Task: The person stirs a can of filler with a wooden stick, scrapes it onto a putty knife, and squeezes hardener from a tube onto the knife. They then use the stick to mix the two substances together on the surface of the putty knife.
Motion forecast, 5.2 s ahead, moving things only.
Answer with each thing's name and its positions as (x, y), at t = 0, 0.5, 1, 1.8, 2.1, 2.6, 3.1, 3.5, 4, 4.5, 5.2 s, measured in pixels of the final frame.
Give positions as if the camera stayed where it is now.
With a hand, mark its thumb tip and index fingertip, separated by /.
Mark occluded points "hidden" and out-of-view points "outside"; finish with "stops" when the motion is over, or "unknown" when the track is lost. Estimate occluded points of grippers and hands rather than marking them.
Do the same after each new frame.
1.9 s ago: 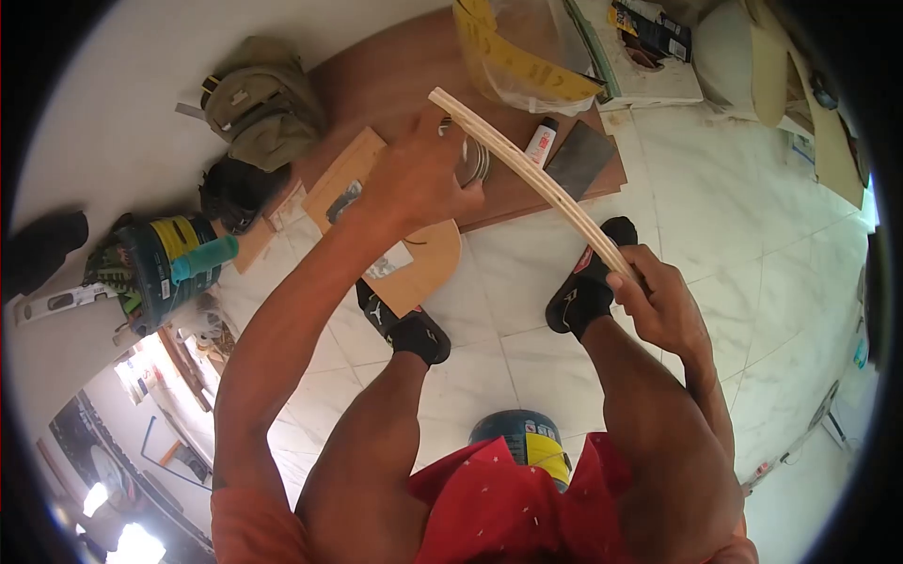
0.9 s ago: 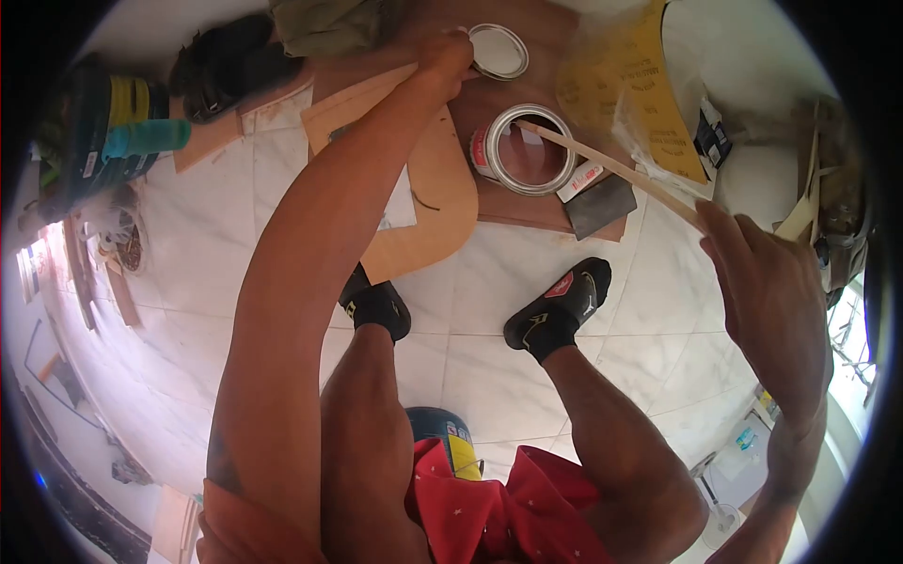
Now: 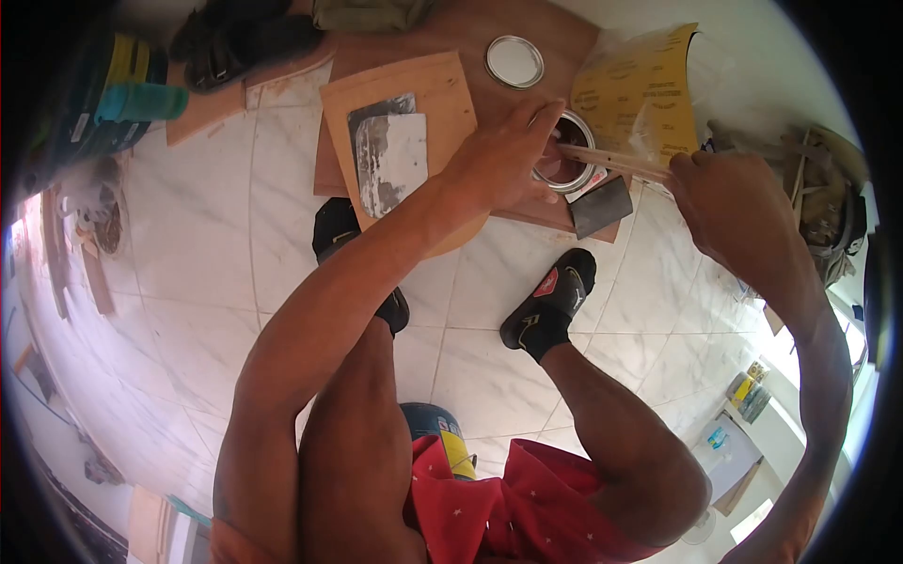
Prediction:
curved wooden stick: (652, 169) (656, 179) (662, 143) (650, 138) (654, 182) (649, 171) (647, 188) (663, 178) (663, 173) (645, 127) (610, 148)
right hand: (685, 187)/(692, 179) (652, 198)/(630, 168) (627, 163)/(614, 142) (640, 139)/(630, 118) (610, 181)/(601, 166) (607, 184)/(595, 165) (598, 182)/(592, 168) (612, 181)/(603, 161) (621, 172)/(612, 151) (625, 132)/(608, 109) (615, 150)/(608, 140)

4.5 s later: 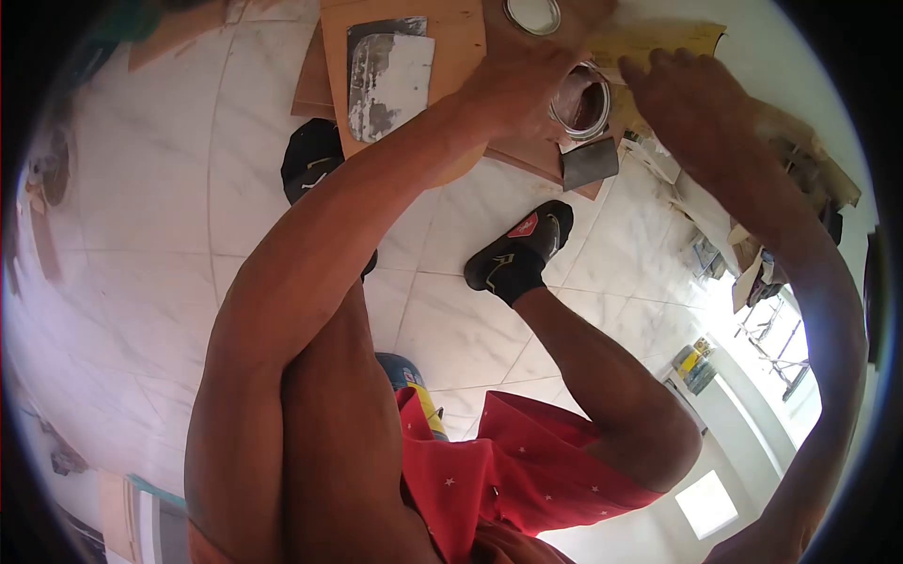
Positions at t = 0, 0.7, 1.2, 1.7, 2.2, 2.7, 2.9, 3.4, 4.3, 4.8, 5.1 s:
curved wooden stick: (677, 96) (635, 106) (664, 117) (665, 113) (691, 138) (681, 172) (721, 145) (671, 163) (703, 120) (678, 147) (689, 95)
right hand: (657, 95)/(644, 71) (641, 109)/(633, 99) (628, 126)/(626, 122) (643, 130)/(637, 119) (638, 124)/(637, 113) (638, 149)/(624, 130) (660, 116)/(649, 91) (636, 142)/(624, 120) (647, 118)/(634, 102) (629, 142)/(612, 125) (630, 113)/(620, 103)

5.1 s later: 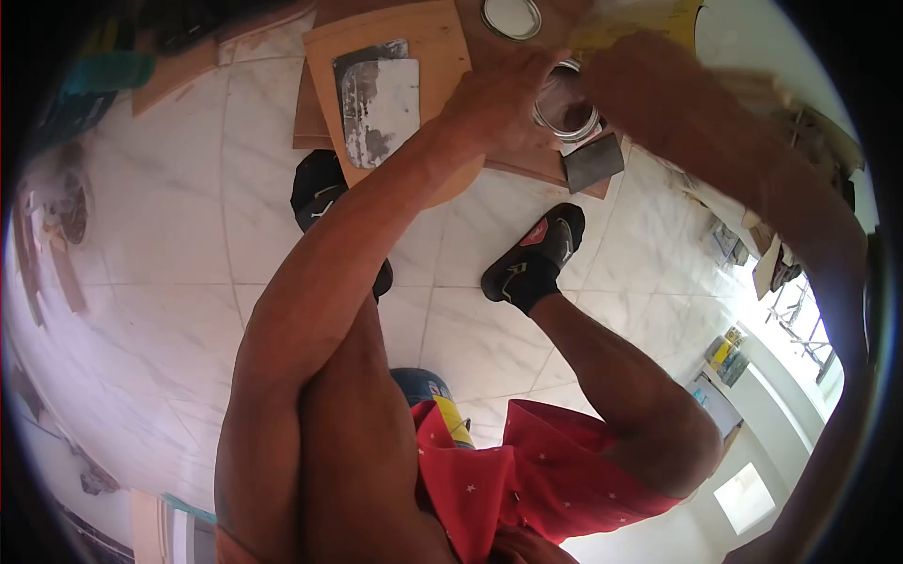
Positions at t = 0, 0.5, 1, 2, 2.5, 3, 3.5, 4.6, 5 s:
curved wooden stick: (670, 78) (679, 97) (664, 143) (657, 144) (624, 129) (619, 143) hidden (665, 103) (660, 109)
left hand: (551, 139)/(561, 52) (548, 138)/(562, 52) (553, 140)/(566, 54) (554, 142)/(570, 58) (560, 146)/(596, 78) (553, 128)/(587, 79) (546, 123)/(583, 72) (532, 125)/(558, 59) (531, 117)/(551, 63)
right hand: (612, 107)/(601, 99) (628, 89)/(629, 76) (616, 142)/(603, 120) (633, 148)/(626, 126) (604, 148)/(603, 137) (634, 147)/(627, 133) (636, 159)/(631, 152) (597, 129)/(604, 137) (659, 114)/(656, 110)

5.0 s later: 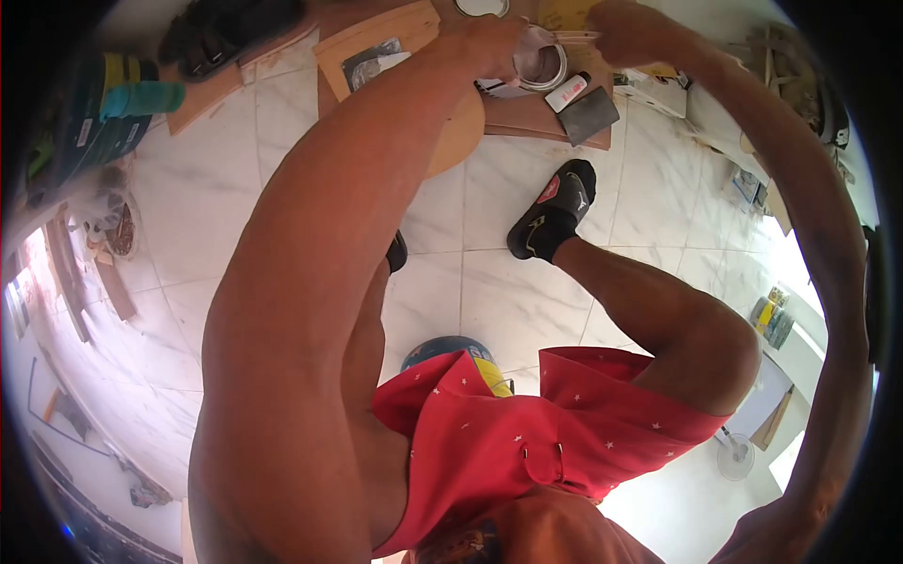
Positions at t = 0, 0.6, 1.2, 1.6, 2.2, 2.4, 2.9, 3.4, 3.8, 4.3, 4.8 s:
curved wooden stick: (607, 39) (617, 70) (630, 56) (628, 32) (602, 80) (628, 48) (558, 70) (606, 112) (598, 126) (603, 129) (559, 50)
metal can of filler: (532, 62) (528, 61) (528, 62) (529, 61) (527, 61) (530, 62) (514, 71) (519, 70) stops
right hand: (606, 44)/(605, 42) (570, 79)/(571, 76) (600, 66)/(591, 52) (587, 69)/(578, 62) (573, 82)/(560, 74) (584, 68)/(589, 63) (558, 90)/(565, 86) (578, 89)/(577, 94) (575, 96)/(578, 90) (567, 119)/(567, 112) (585, 69)/(588, 60)

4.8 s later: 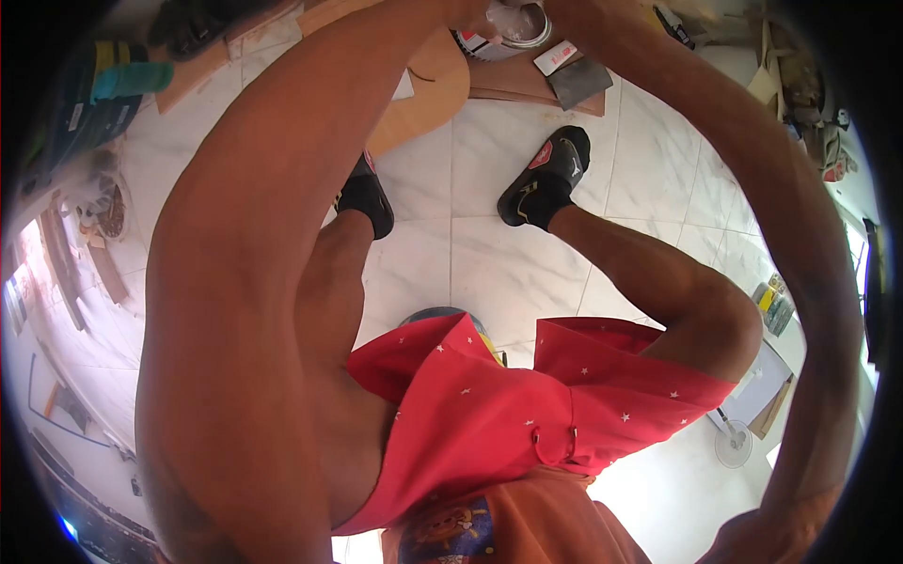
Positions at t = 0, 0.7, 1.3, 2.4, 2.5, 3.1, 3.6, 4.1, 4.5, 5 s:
curved wooden stick: (550, 8) (601, 46) outside (605, 54) (614, 46) (623, 24) (593, 7) (598, 14) (601, 35) (568, 7)
left hand: (485, 38)/outside (497, 41)/outside (492, 43)/outside (503, 40)/outside (498, 37)/outside stops
right hand: (577, 26)/(581, 19) (580, 37)/(593, 57) (528, 26)/(546, 21) (588, 48)/(597, 65) (603, 48)/(613, 62) (570, 34)/(558, 27) (579, 33)/(566, 29) (523, 20)/(530, 21) (570, 40)/(547, 23) (575, 17)/(549, 1)

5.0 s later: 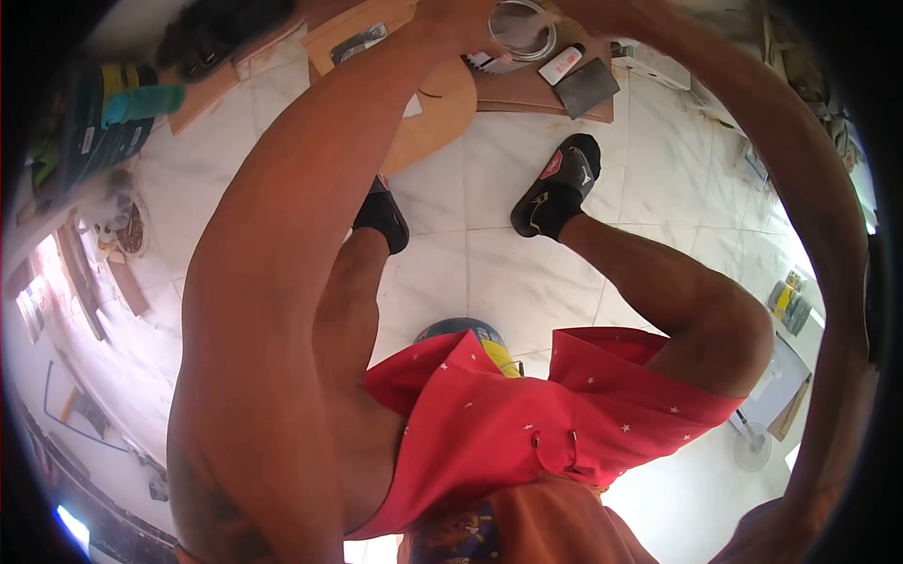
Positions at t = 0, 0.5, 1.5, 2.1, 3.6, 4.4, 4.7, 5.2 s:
curved wooden stick: (564, 14) (584, 19) (594, 19) (596, 44) (587, 26) (586, 27) (589, 43) (610, 27)
right hand: (572, 24)/(545, 9) (534, 41)/(528, 34) (582, 33)/(589, 28) (548, 53)/(556, 46) (591, 23)/(599, 26) (566, 38)/(571, 29) (544, 57)/(551, 50) (561, 51)/(551, 36)

